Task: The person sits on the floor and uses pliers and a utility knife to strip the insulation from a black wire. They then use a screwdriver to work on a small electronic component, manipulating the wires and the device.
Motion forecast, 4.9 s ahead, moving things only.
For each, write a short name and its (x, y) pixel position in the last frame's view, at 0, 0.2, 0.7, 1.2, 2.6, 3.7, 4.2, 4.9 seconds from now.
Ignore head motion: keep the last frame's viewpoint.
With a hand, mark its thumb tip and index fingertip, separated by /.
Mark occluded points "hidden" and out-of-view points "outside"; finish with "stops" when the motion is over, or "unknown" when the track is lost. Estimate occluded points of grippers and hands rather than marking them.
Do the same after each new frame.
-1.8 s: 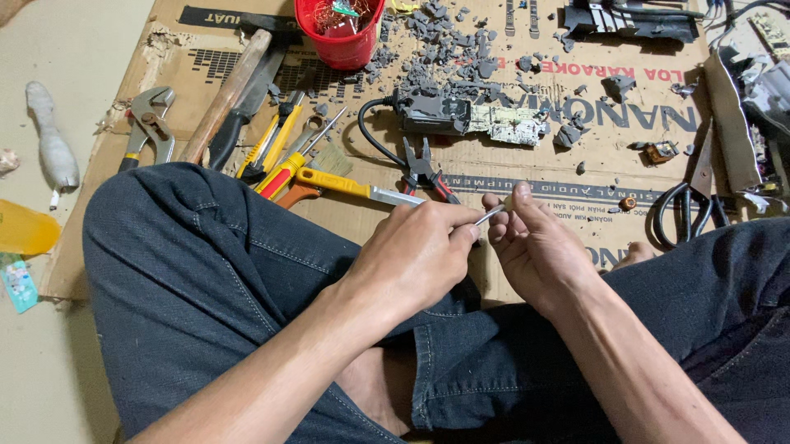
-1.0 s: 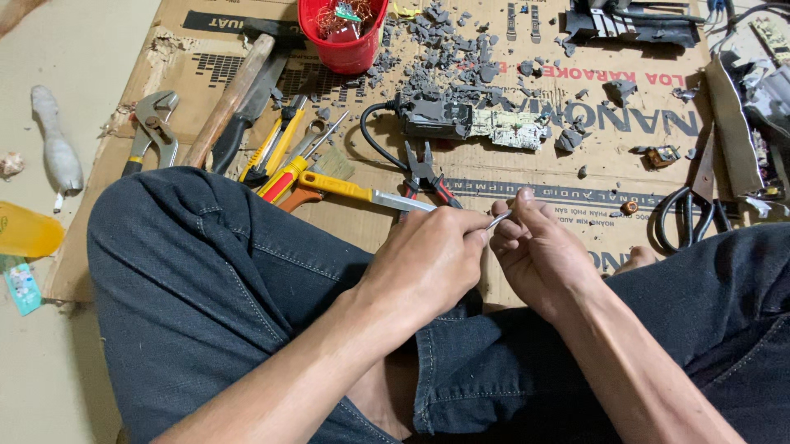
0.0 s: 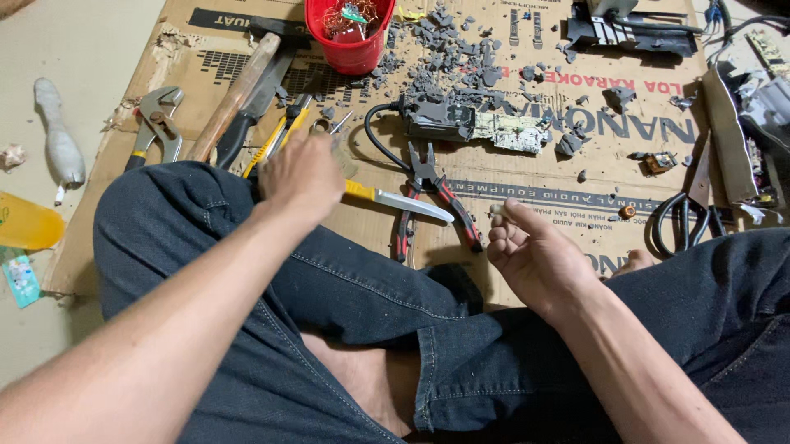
small round electronic component: (497, 210) (492, 215) (484, 221) (486, 206) (500, 205) (490, 200) (483, 206) (463, 219)
slim yellow-handled knife: (374, 195) (374, 195) (364, 142) (409, 194) (369, 215) stops
large yellow snap-off utility knife: (284, 128) (284, 128) (284, 128) (284, 128) (411, 231) (316, 269) (307, 282) (335, 356)
left hand: (331, 167)/(334, 149) (357, 188)/(359, 167) (371, 172)/(370, 188) (409, 203)/(426, 191) (429, 224)/(436, 212) (442, 210)/(435, 222) (442, 222)/(431, 235) (444, 228)/(437, 253)
right hand: (508, 200)/(498, 209) (495, 213)/(489, 215) (488, 222)/(477, 219) (491, 212)/(483, 206) (506, 205)/(496, 200) (499, 200)/(490, 201) (493, 205)/(483, 204) (469, 217)/(457, 221)

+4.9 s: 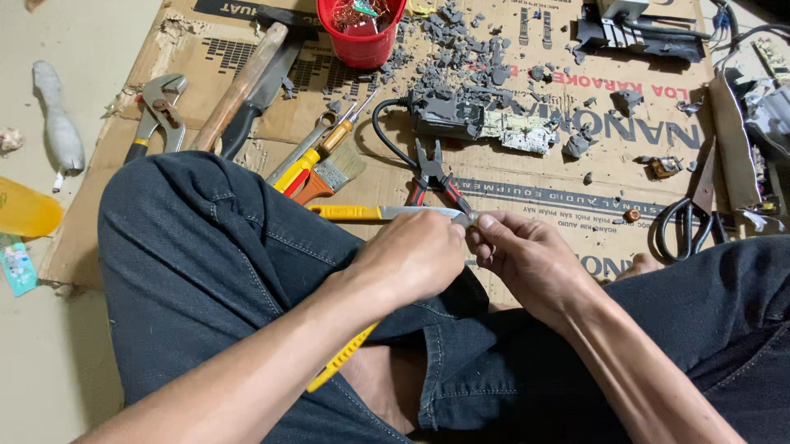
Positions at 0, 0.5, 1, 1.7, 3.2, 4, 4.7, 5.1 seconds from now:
small round electronic component: (474, 218) (473, 218) (481, 215) (476, 216) (476, 219) (465, 224) (491, 226) (470, 221)
large yellow snap-off utility knife: (347, 353) (374, 346) (376, 338) hidden (389, 327) (386, 329) (379, 339) (385, 313)
left hand: (457, 227)/(447, 252) (457, 226)/(448, 245) (462, 223)/(460, 257) (462, 223)/(449, 246) (472, 241)/(472, 253) (461, 240)/(464, 257) (461, 238)/(452, 281) (440, 224)/(445, 251)
right hand: (480, 217)/(467, 221) (479, 217)/(465, 222) (488, 211)/(477, 216) (479, 215)/(468, 214) (478, 216)/(468, 209) (472, 226)/(463, 218) (498, 216)/(487, 204) (475, 228)/(470, 225)

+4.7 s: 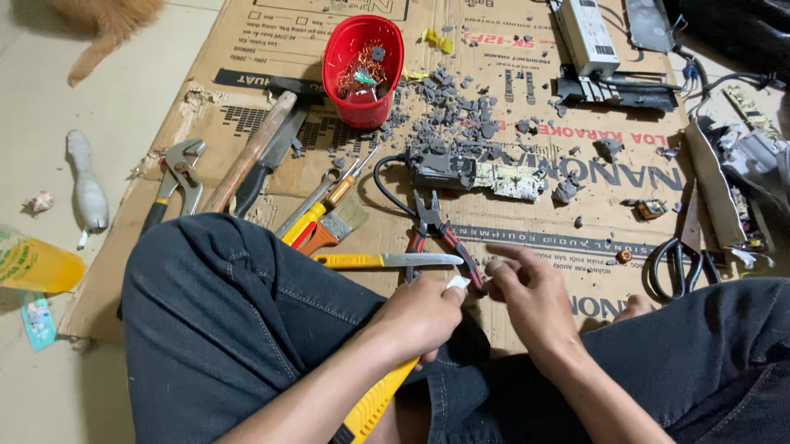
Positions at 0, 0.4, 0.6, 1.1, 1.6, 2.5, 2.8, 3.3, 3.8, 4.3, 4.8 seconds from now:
small round electronic component: (486, 274) (467, 269) (466, 269) (463, 271) (459, 276) (465, 273) stops
large yellow snap-off utility knife: (383, 391) (388, 364) (391, 362) (391, 362) (392, 372) (367, 399) (358, 409) (360, 407) (364, 404) (360, 358) (368, 366)
left hand: (458, 288)/(452, 330) (438, 274)/(443, 300) (439, 275)/(443, 299) (444, 273)/(446, 301) (447, 275)/(448, 309) (455, 276)/(440, 300) (452, 280)/(436, 300) (451, 284)/(437, 303) (455, 286)/(443, 299) (452, 279)/(444, 308) (456, 279)/(445, 315)
right hand: (492, 265)/(481, 253) (471, 276)/(467, 272) (470, 276)/(463, 273) (466, 273)/(458, 276) (463, 276)/(456, 284) (467, 278)/(461, 296) (467, 278)/(462, 296) (467, 279)/(459, 292) (469, 276)/(459, 287) (459, 281)/(453, 293) (468, 274)/(460, 276)

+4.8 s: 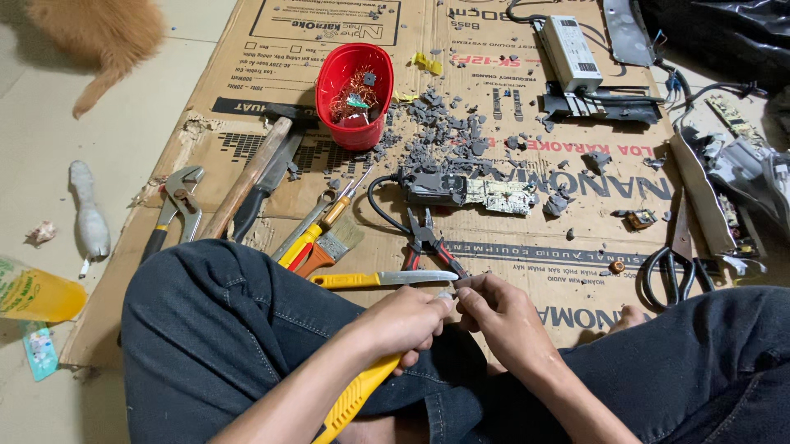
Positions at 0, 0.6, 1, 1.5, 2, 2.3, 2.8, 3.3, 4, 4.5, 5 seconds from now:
large yellow snap-off utility knife: (365, 386) (367, 402) (364, 407) (368, 402) (355, 392) (355, 380) (356, 399) (358, 388) (342, 388) (345, 391) (336, 391)
left hand: (450, 296)/(440, 332) (450, 303)/(442, 338) (452, 304)/(443, 342) (451, 304)/(444, 341) (448, 308)/(435, 340) (446, 302)/(437, 330) (444, 309)/(440, 340) (445, 300)/(442, 330) (439, 309)/(431, 332) (440, 298)/(437, 329) (437, 299)/(432, 328)
right hand: (462, 290)/(455, 292) (463, 287)/(461, 306) (462, 291)/(459, 310) (464, 293)/(460, 312) (454, 299)/(460, 323) (456, 294)/(449, 308) (454, 301)/(447, 310) (462, 295)/(446, 285) (462, 309)/(465, 308) (470, 302)/(469, 305) (473, 309)/(470, 315)

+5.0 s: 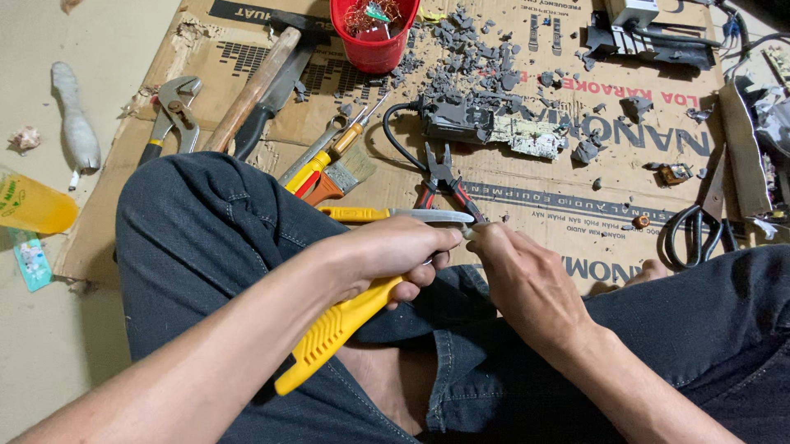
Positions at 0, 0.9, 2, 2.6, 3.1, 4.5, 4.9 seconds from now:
small round electronic component: (469, 233) (477, 223) (495, 222) (491, 230) (481, 232) stops
large yellow snap-off utility knife: (343, 321) (383, 309) (483, 216) (479, 226) (365, 375) (388, 329) (382, 334)
left hand: (456, 235)/(448, 265) (468, 222)/(466, 217) (472, 220)/(466, 236) (476, 233)/(465, 250) (467, 243)/(459, 270) (469, 222)/(468, 229) (468, 213)/(464, 218)
right hand: (490, 251)/(485, 257) (483, 229)/(484, 217) (500, 219)/(495, 235) (494, 232)/(493, 249) (489, 238)/(486, 260) (480, 238)/(487, 239) (478, 234)/(467, 240)

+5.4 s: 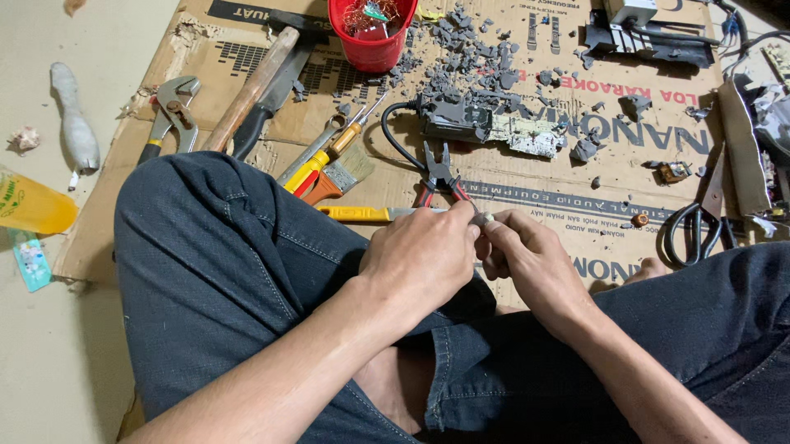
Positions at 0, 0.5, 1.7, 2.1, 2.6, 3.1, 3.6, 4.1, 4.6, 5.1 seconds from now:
small round electronic component: (485, 220) (474, 228) (486, 225) (484, 228) (479, 234) (474, 236) (471, 242) (472, 240) (480, 229) (489, 218)
large yellow snap-off utility knife: (475, 220) (465, 226) (470, 222) (470, 223) (465, 231) (461, 236) (458, 238) (373, 361) (375, 349) (476, 221)
left hand: (469, 222)/(468, 229) (457, 231)/(457, 238) (462, 222)/(459, 241) (461, 225)/(456, 237) (457, 234)/(453, 250) (457, 241)/(453, 261) (453, 241)/(446, 258) (455, 251)/(462, 276) (440, 232)/(444, 253) (472, 224)/(466, 242)
right hand: (486, 224)/(472, 243) (478, 236)/(472, 253) (491, 230)/(483, 229) (488, 227)/(478, 233) (484, 227)/(480, 252) (482, 229)/(474, 257) (478, 231)/(474, 263) (481, 235)/(474, 263) (462, 248)/(461, 278) (497, 210)/(472, 221)

